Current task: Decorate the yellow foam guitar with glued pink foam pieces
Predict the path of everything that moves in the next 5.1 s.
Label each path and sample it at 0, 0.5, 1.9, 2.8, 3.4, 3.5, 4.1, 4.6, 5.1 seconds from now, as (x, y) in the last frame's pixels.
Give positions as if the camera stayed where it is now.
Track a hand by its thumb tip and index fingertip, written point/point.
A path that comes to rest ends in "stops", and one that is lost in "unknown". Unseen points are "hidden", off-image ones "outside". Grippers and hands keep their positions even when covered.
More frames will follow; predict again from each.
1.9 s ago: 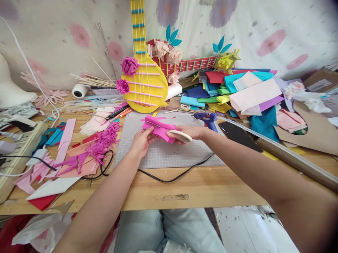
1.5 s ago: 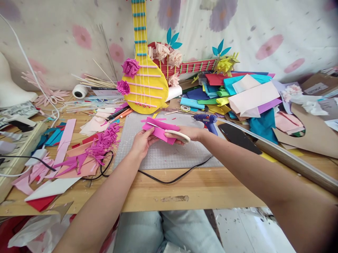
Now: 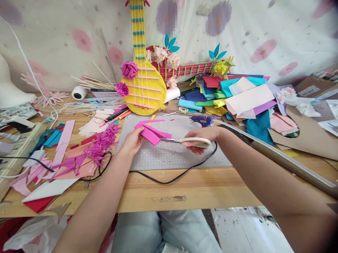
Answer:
white-handled scissors: (187, 142) (178, 123) (180, 129) stops
stack of pink foam strips: (150, 134) (148, 138) (147, 136) (151, 139) (150, 139) (150, 139) (142, 135) stops
single pink foam strip: (161, 134) (162, 135) (170, 137) stops
left hand: (143, 128)/(144, 126) (146, 130)/(146, 130) (144, 128)/(144, 127) (150, 131)/(152, 130) (148, 129)/(151, 127) (148, 128)/(151, 127) (138, 128)/(143, 126) (141, 129)/(142, 126) (139, 130)/(141, 123)
right hand: (183, 148)/(192, 150) (180, 126)/(184, 118) (160, 116)/(162, 118) (148, 130)/(152, 132) (148, 129)/(150, 133) (147, 129)/(150, 133) (147, 137)/(149, 138) (149, 138)/(147, 135) (154, 135)/(154, 132)

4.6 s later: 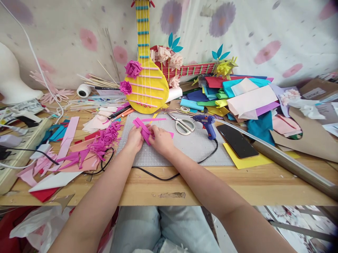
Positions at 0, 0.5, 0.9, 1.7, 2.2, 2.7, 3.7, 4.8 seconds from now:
left hand: (143, 127)/(145, 123) (141, 127)/(143, 121) (141, 127)/(143, 120) (145, 127)/(145, 124) (148, 126)/(147, 125) (151, 126)/(143, 122) (144, 124)/(146, 123) (139, 119)/(144, 119)
right hand: (151, 135)/(149, 132) (155, 133)/(156, 129) (156, 129)/(158, 129) (152, 130)/(160, 127) (150, 128)/(158, 128) (149, 132)/(153, 128) (148, 133)/(152, 130) (149, 136)/(155, 133)

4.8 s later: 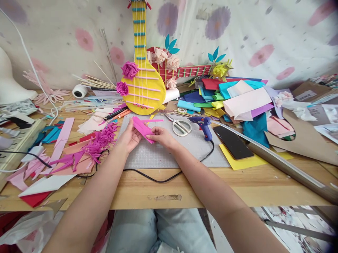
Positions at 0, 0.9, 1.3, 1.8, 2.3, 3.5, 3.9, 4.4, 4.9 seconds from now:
stack of pink foam strips: (144, 130) (144, 129) (140, 128) (136, 129) (135, 129) (140, 132) (143, 131) stops
single pink foam strip: (168, 136) (168, 136) (168, 136) (168, 136) (155, 134) (150, 124) hidden hidden hidden
left hand: (135, 120)/(141, 121) (143, 122)/(150, 123) (135, 122)/(142, 120) (132, 123)/(138, 120) (132, 122)/(138, 120) (138, 124)/(142, 120) (143, 125)/(147, 122) (141, 120)/(148, 123) (139, 122)/(145, 118)
right hand: (145, 137)/(151, 135) (147, 135)/(150, 135) (143, 136)/(147, 136) (161, 136)/(160, 128) (160, 137)/(158, 131) (151, 124)/(153, 121) (144, 132)/(145, 128) (144, 133)/(145, 130) (153, 135)/(155, 129)

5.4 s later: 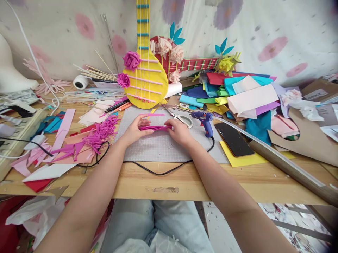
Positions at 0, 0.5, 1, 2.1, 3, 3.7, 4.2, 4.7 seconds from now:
stack of pink foam strips: (154, 128) (156, 128) (156, 127) (157, 127) (156, 125) (146, 125) (145, 129) (146, 130)
left hand: (152, 132)/(149, 117) (149, 131)/(152, 121) (147, 129)/(152, 121) (148, 131)/(151, 122) (148, 127)/(141, 113) (145, 117)/(150, 115) (134, 117)/(138, 118) (135, 116)/(139, 118)
right hand: (169, 128)/(164, 126) (167, 130)/(161, 123) (166, 130)/(161, 120) (166, 129)/(162, 122) (167, 128)/(165, 123) (153, 135)/(155, 132) (152, 138)/(153, 133) (149, 134)/(153, 136)

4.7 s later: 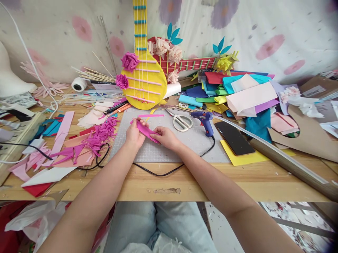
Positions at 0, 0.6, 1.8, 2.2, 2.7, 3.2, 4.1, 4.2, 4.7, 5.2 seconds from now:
stack of pink foam strips: (146, 131) (146, 129) (158, 118) (159, 119) (157, 119) (154, 124) (160, 132) (160, 132) (162, 128) (154, 123)
left hand: (134, 118)/(139, 119) (130, 115)/(138, 115) (156, 129)/(157, 125) (155, 128)/(156, 127) (155, 128)/(154, 130) (159, 123)/(164, 126) (163, 133)/(167, 134) (164, 133)/(167, 135) (161, 134)/(163, 136) (154, 129)/(156, 129)
right hand: (150, 135)/(153, 137) (150, 134)/(154, 135) (157, 125)/(160, 125) (157, 127)/(158, 126) (156, 128)/(158, 127) (153, 135)/(157, 135) (161, 126)/(165, 126) (161, 126)/(166, 126) (167, 118)/(171, 121) (180, 125)/(183, 120)

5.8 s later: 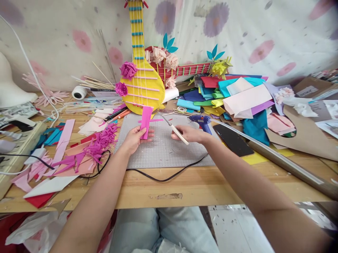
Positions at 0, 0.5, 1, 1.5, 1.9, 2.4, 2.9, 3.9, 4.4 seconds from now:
white-handled scissors: (173, 128) (169, 131) (175, 130) (175, 131) (174, 131) (176, 133) (176, 134) (165, 136) (167, 136)
stack of pink foam strips: (146, 122) (148, 126) (152, 132) (153, 133) (153, 134) (153, 135) (150, 139) (147, 133) (148, 133)
left hand: (147, 129)/(150, 128) (150, 132)/(152, 131) (152, 136)/(155, 137) (152, 137)/(156, 137) (152, 137)/(156, 139) (151, 139)/(156, 138) (150, 140)/(154, 140) (149, 136)/(153, 136) (150, 135)/(153, 136)

